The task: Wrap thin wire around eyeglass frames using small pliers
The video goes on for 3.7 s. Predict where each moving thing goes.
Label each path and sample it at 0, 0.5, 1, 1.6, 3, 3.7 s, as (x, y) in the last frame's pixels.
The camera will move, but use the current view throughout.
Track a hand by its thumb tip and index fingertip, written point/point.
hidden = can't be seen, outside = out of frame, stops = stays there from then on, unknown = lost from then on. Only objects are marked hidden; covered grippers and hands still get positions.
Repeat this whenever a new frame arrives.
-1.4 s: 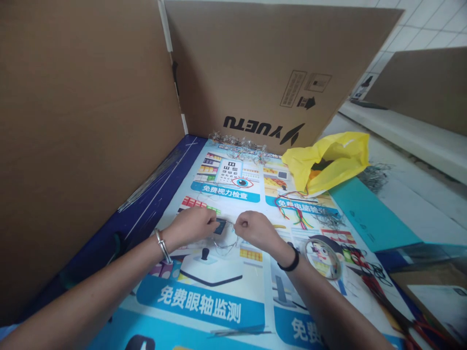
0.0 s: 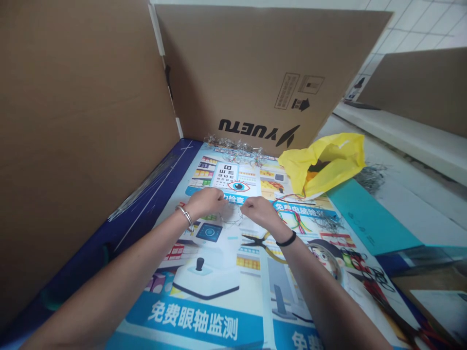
thin silver wire loop: hidden (210, 208) (206, 207) (206, 215) (204, 270) hidden
left hand: (225, 202)/(218, 208) (212, 191)/(205, 197) (200, 201)/(201, 202) (189, 223)/(190, 224) (196, 255)/(198, 253) (218, 305)/(237, 272)
right hand: (245, 209)/(245, 216) (253, 205)/(254, 212) (259, 206)/(259, 214) (256, 215)/(260, 222) (265, 283)/(260, 286) (275, 282)/(271, 279)

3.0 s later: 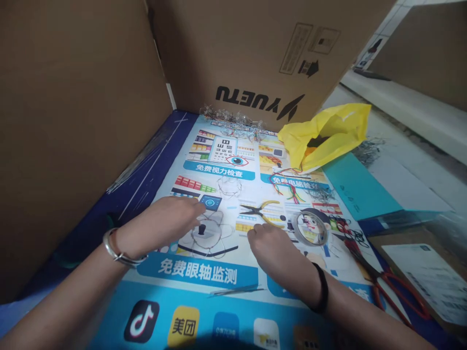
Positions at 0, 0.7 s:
left hand: (199, 221)/(200, 219) (220, 260)/(237, 235)
right hand: (261, 242)/(256, 245) (270, 241)/(267, 239)

